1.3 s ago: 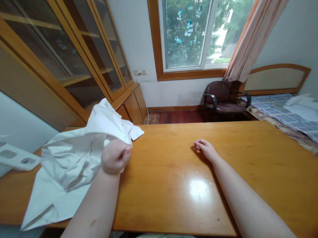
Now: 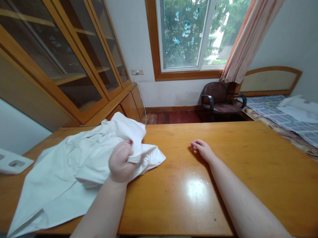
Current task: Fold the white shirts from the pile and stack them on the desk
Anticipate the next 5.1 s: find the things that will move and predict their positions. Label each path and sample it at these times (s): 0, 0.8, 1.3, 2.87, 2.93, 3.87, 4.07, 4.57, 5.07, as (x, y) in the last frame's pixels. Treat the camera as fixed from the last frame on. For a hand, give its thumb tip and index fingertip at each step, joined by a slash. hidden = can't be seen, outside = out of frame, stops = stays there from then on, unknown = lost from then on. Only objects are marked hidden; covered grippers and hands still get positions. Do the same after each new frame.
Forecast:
white long-sleeved shirt: (122, 149) (147, 160) (179, 164) (170, 157) (171, 157) (171, 158) (171, 158) (166, 154) (173, 150)
left hand: (139, 151)/(134, 159) (155, 162)/(152, 147) (190, 171)/(186, 156) unknown
right hand: (192, 143)/(193, 146) (190, 144)/(191, 147) (191, 144)/(189, 147) (189, 150)/(190, 151) (190, 149)/(190, 151) (185, 169)/(180, 161) (188, 167)/(181, 156) (189, 157)/(188, 156) unknown

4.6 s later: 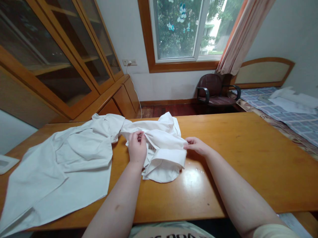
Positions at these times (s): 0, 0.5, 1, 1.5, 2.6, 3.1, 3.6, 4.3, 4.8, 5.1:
white long-sleeved shirt: (161, 147) (168, 143) (168, 143) (164, 151) (154, 139) (158, 141) (156, 139) (160, 136) (166, 137) (168, 138)
left hand: (144, 136)/(143, 132) (157, 143)/(151, 130) (163, 146)/(166, 136) (159, 148)/(165, 142) (115, 134)/(124, 128) (155, 142)/(152, 129) (148, 137)/(149, 141) (151, 137)/(151, 139) (143, 135)/(143, 135) (146, 139)/(144, 129)

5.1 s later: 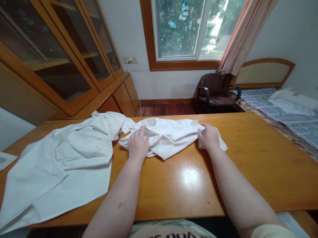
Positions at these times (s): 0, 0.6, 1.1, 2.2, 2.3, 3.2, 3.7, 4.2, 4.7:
white long-sleeved shirt: (169, 137) (172, 138) (173, 149) (173, 146) (174, 147) (175, 152) (175, 152) (173, 155) (172, 155)
left hand: (147, 137)/(145, 127) (160, 146)/(160, 141) (164, 155)/(168, 156) (156, 147)/(154, 141) (158, 150)/(156, 144) (154, 143)/(152, 131) (148, 138)/(146, 134) (138, 135)/(138, 135) (136, 140)/(140, 132)
right hand: (200, 131)/(201, 125) (197, 133)/(196, 131) (202, 129)/(201, 128) (188, 139)/(186, 137) (187, 141)/(186, 138) (192, 136)/(191, 123) (189, 138)/(190, 126) (191, 138)/(194, 129) (192, 136)/(198, 124)

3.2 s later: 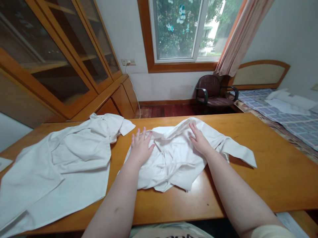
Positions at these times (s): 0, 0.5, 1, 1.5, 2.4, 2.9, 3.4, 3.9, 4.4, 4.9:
white long-sleeved shirt: (174, 153) (173, 153) (172, 157) (171, 157) (173, 159) (173, 160) (175, 160) (173, 157) (172, 155) (174, 151)
left hand: (153, 145)/(151, 133) (146, 140)/(145, 136) (136, 137)/(137, 137) (134, 142)/(138, 134) (146, 140)/(148, 140) (145, 138)/(145, 140) (159, 149)/(161, 143) (156, 156)/(154, 143) (154, 150)/(153, 138) (156, 153)/(158, 140)
right hand: (191, 137)/(190, 124) (188, 139)/(189, 127) (189, 140)/(193, 131) (191, 138)/(196, 125) (194, 133)/(192, 133) (194, 132)/(195, 132) (186, 141)/(188, 139) (186, 142)/(189, 130) (185, 143)/(190, 141) (187, 141)/(192, 132)

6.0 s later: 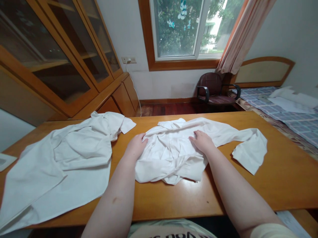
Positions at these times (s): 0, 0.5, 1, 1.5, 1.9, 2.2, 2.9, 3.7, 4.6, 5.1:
white long-sleeved shirt: (174, 149) (174, 152) (173, 152) (174, 148) (174, 145) (173, 144) (174, 146) (178, 143) (177, 140) (178, 136)
left hand: (147, 139)/(145, 134) (152, 144)/(143, 141) (150, 144)/(140, 135) (152, 140)/(145, 132) (149, 135)/(145, 128) (145, 136)/(145, 129) (145, 141)/(146, 130) (179, 167)/(181, 149) (174, 161)/(175, 147) (159, 150)/(166, 143)
right hand: (190, 137)/(194, 133) (188, 139)/(195, 131) (188, 140)/(192, 131) (190, 138)/(193, 130) (191, 136)/(195, 129) (192, 135)/(195, 128) (194, 133)/(195, 126) (197, 133)/(196, 128) (191, 151)/(190, 151) (193, 141)/(195, 143)

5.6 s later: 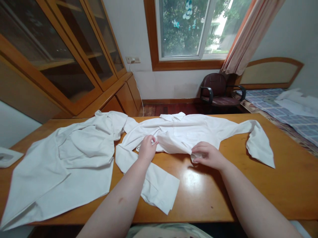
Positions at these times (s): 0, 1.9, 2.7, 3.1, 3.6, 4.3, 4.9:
white long-sleeved shirt: (179, 136) (178, 138) (179, 137) (179, 139) (182, 139) (181, 143) (183, 161)
right hand: (195, 161)/(191, 154) (203, 140)/(203, 143) (199, 152)/(199, 151) (210, 138)/(211, 140) (224, 132)/(224, 135) (213, 141)/(211, 141) (199, 148)/(200, 141)

